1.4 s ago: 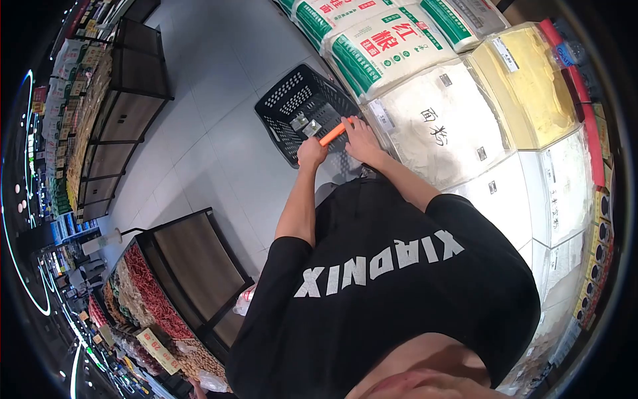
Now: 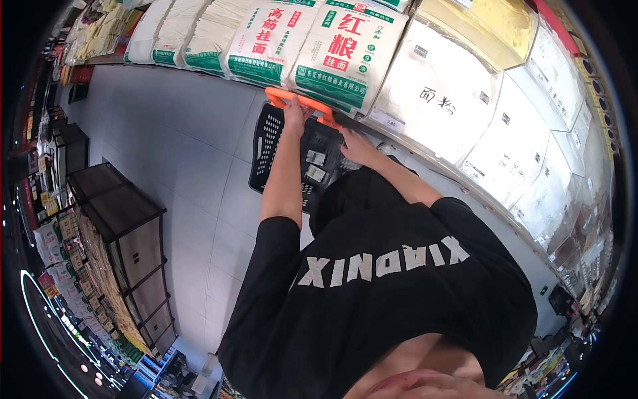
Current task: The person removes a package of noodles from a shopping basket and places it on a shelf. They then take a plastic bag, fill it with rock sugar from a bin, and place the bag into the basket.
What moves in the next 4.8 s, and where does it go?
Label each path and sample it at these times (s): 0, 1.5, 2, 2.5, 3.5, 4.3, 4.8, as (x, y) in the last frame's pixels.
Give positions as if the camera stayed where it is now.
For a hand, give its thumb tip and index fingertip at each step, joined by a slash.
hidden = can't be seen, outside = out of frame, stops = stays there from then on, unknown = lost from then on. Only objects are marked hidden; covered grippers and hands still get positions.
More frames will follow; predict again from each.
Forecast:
gray package of buckwheat noodles: hidden hidden hidden hidden (343, 52) (381, 148) (361, 204)
left hand: (294, 94)/(303, 99) outside unknown
right hand: (341, 145)/(344, 132) outside unknown

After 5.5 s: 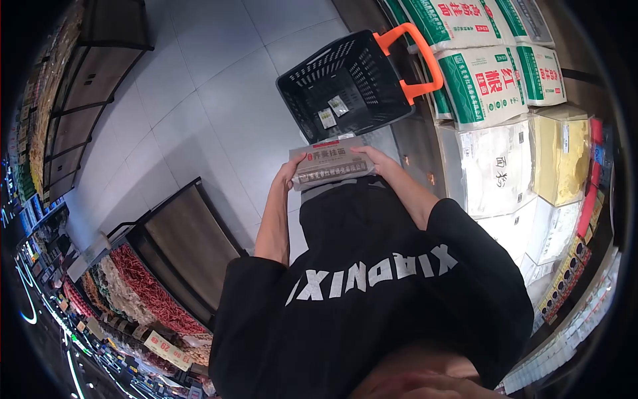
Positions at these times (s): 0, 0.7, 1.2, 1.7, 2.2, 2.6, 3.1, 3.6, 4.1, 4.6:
black shopping basket with orange handle: (344, 88) (344, 88) (344, 88) (344, 88) (344, 88) (347, 78) (311, 113) (290, 179) (314, 216) (359, 223)
gray package of buckwheat noodles: (330, 163) (354, 118) (362, 93) (360, 97) (321, 111) stops
left hand: (306, 154)/(309, 160) (334, 108)/(337, 114) (361, 95)/(368, 97) (368, 104)/(371, 102) (394, 74)/(399, 77) (438, 75)/(431, 69) (394, 92)/(384, 91) (334, 135)/(329, 139) (288, 181)/(291, 185) (316, 215)/(323, 216)
right hand: (352, 149)/(346, 154) (368, 100)/(376, 99) (363, 91)/(372, 82) (365, 98)/(367, 89) (391, 48)/(392, 40) (409, 39)/(413, 24) (361, 61)/(367, 51) (293, 129)/(291, 117) (269, 208)/(258, 204) (315, 246)/(301, 247)

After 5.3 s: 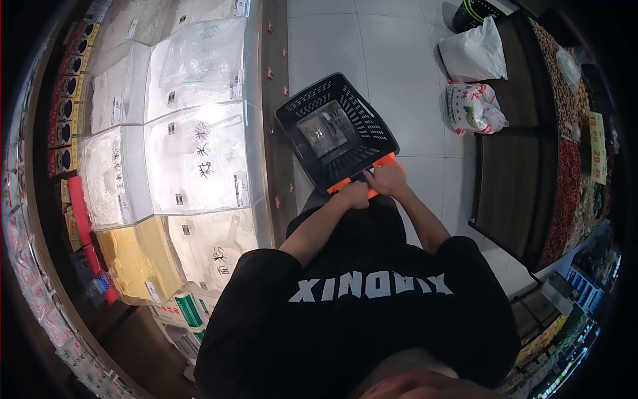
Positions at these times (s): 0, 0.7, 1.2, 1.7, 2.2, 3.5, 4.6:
black shopping basket with orange handle: (335, 132) (330, 103) (328, 81) (320, 52) (314, 24) outside outside
left hand: (362, 203)/(361, 197) (334, 164)/(330, 160) (319, 133)/(317, 131) (314, 86)/(312, 84) (305, 42)/(302, 42) outside outside
right hand: (366, 173)/(381, 180) (345, 162)/(353, 157) (341, 130)/(343, 129) (333, 84)/(337, 84) (322, 40)/(327, 40) outside outside

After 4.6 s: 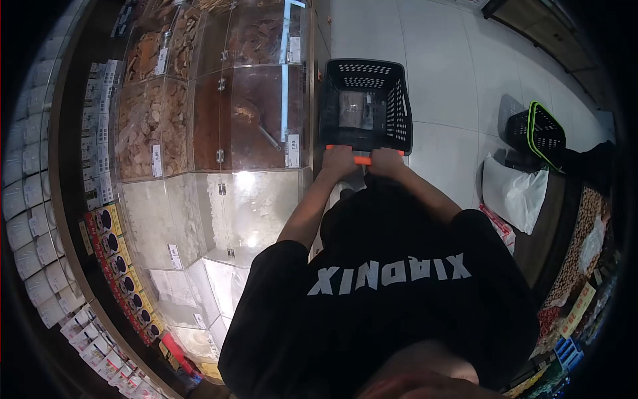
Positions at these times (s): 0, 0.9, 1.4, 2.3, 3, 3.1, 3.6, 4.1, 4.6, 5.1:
black shopping basket with orange handle: (366, 108) (369, 68) (363, 38) (355, 0) outside outside outside outside outside outside
left hand: (350, 161)/(348, 157) (351, 116)/(347, 115) (351, 73)/(347, 74) (345, 19)/(342, 20) (344, 12)/(341, 13) (342, 12)/(338, 13) outside outside outside outside
right hand: (372, 165)/(377, 161) (375, 117)/(376, 116) (372, 76)/(380, 77) (364, 22)/(372, 23) (365, 14)/(369, 18) (363, 12)/(368, 17) outside outside outside outside

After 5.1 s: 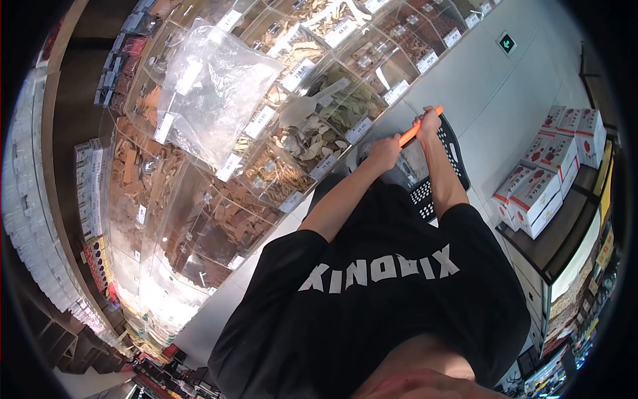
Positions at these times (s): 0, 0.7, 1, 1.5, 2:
black shopping basket with orange handle: (419, 165) (416, 155) (414, 141) (408, 140) (397, 151)
left hand: (400, 150)/(395, 143) (384, 146)/(381, 141) (383, 134)/(378, 129) (318, 146)/(316, 149) (232, 204)/(235, 204)
right hand: (425, 108)/(426, 113) (410, 97)/(408, 106) (410, 81)/(404, 91) (416, 76)/(407, 75) (382, 65)/(404, 60)

